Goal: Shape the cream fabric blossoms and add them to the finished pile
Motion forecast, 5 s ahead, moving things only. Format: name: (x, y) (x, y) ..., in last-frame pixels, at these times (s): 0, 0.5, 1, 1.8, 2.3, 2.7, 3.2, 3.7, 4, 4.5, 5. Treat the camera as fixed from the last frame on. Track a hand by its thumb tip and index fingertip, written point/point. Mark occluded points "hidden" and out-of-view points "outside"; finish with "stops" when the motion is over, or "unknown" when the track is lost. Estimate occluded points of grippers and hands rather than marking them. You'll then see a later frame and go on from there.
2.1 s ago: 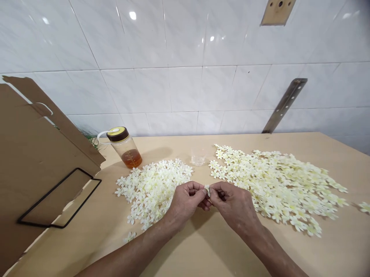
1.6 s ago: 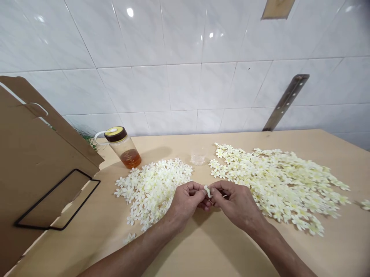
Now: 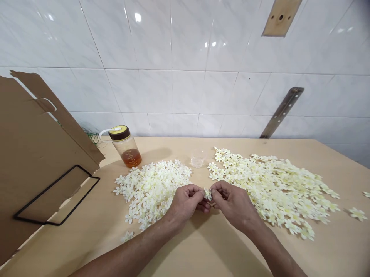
cream fabric blossom: (208, 194) (199, 181) (196, 178) (204, 191) (206, 190) (206, 189) (206, 187) (197, 181) (200, 184) (205, 189) (205, 189)
left hand: (209, 192)/(207, 197) (198, 178)/(197, 183) (195, 175)/(194, 180) (204, 188)/(204, 194) (207, 188)/(206, 194) (209, 190)/(207, 194) (203, 186)/(202, 191) (197, 178)/(197, 184) (200, 182)/(199, 188) (205, 188)/(207, 195) (206, 189)/(208, 198)
right hand: (215, 193)/(212, 197) (216, 184)/(215, 190) (215, 190)/(215, 191) (209, 191)/(207, 196) (213, 192)/(209, 198) (213, 191)/(210, 197) (212, 188)/(209, 194) (208, 191)/(207, 193) (209, 189)/(208, 189) (211, 190)/(206, 193) (212, 192)/(208, 201)

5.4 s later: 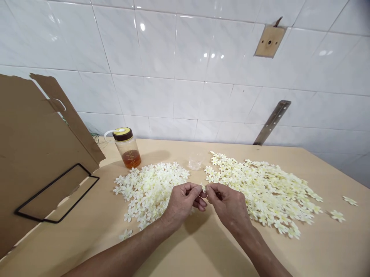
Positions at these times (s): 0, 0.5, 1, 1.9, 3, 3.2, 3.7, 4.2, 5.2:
right hand: (210, 189)/(206, 196) (209, 192)/(203, 197) (211, 193)/(206, 200) (210, 192)/(208, 200) (211, 193)/(210, 204) (212, 191)/(211, 202) (211, 191)/(208, 201) (211, 194)/(206, 201) (207, 193)/(206, 197)

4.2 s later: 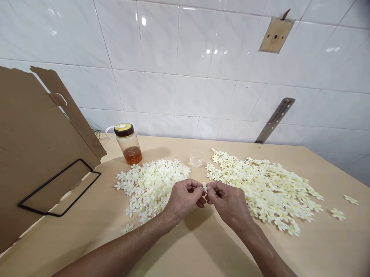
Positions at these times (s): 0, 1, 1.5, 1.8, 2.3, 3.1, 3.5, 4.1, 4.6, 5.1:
cream fabric blossom: (205, 187) (204, 184) (201, 184) (195, 177) (193, 175) (203, 183) (205, 185) (204, 184) stops
left hand: (205, 189)/(204, 192) (202, 187)/(203, 191) (199, 186)/(200, 189) (196, 179)/(196, 182) (195, 176)/(194, 179) (203, 184)/(202, 188) (206, 183)/(206, 188) (205, 183)/(205, 189) (205, 184)/(205, 189) (202, 182)/(202, 187)
right hand: (212, 190)/(207, 197) (209, 189)/(207, 193) (216, 189)/(215, 193) (214, 181)/(215, 188) (215, 181)/(217, 188) (208, 186)/(205, 186) (209, 184)/(205, 187) (208, 186)/(204, 188) (209, 188)/(205, 195) (208, 187)/(205, 186)

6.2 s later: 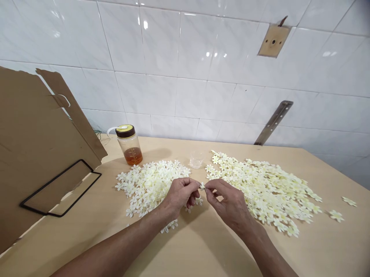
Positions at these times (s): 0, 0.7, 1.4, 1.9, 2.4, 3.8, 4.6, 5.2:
cream fabric blossom: (202, 186) (204, 185) (204, 185) (205, 185) (202, 183) (200, 177) (198, 184) (198, 178)
left hand: (202, 184)/(199, 194) (205, 184)/(203, 189) (206, 186)/(208, 191) (206, 187)/(207, 193) (203, 184)/(204, 189) (197, 177)/(197, 181) (193, 176)/(194, 179) (196, 178)/(195, 181)
right hand: (211, 191)/(205, 192) (208, 186)/(206, 188) (208, 188)/(204, 196) (209, 189)/(206, 195) (206, 187)/(202, 192) (214, 183)/(214, 184) (208, 192)/(202, 193) (208, 188)/(206, 189)

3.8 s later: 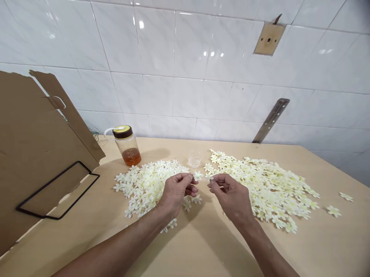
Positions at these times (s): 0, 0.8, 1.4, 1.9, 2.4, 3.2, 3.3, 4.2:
cream fabric blossom: (198, 176) (197, 184) (196, 177) (195, 176) (197, 178) (194, 174) stops
right hand: (212, 182)/(212, 182) (206, 191)/(200, 192) (206, 187)/(204, 188) (207, 191)/(204, 191) (205, 188)/(206, 185) (209, 183)/(212, 191) (211, 182)/(214, 192) (201, 188)/(200, 189)

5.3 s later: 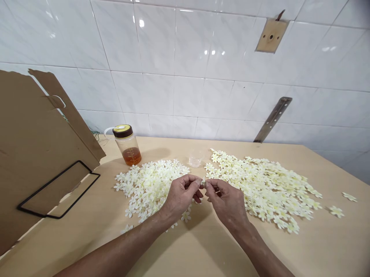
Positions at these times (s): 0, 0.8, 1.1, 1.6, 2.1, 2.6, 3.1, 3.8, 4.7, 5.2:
left hand: (203, 182)/(203, 185) (201, 182)/(197, 186) (197, 179)/(195, 182) (198, 180)/(196, 184) (199, 180)/(196, 185) (202, 179)/(203, 189) (200, 181)/(199, 187) (198, 184)/(200, 190) (197, 180)/(197, 185) (212, 201)/(215, 207)
right hand: (207, 186)/(204, 186) (205, 187)/(204, 191) (208, 185)/(211, 197) (208, 185)/(209, 193) (208, 183)/(214, 198) (208, 182)/(208, 195) (208, 177)/(208, 176) (193, 165)/(196, 164) (200, 182)/(195, 187) (209, 186)/(211, 195)

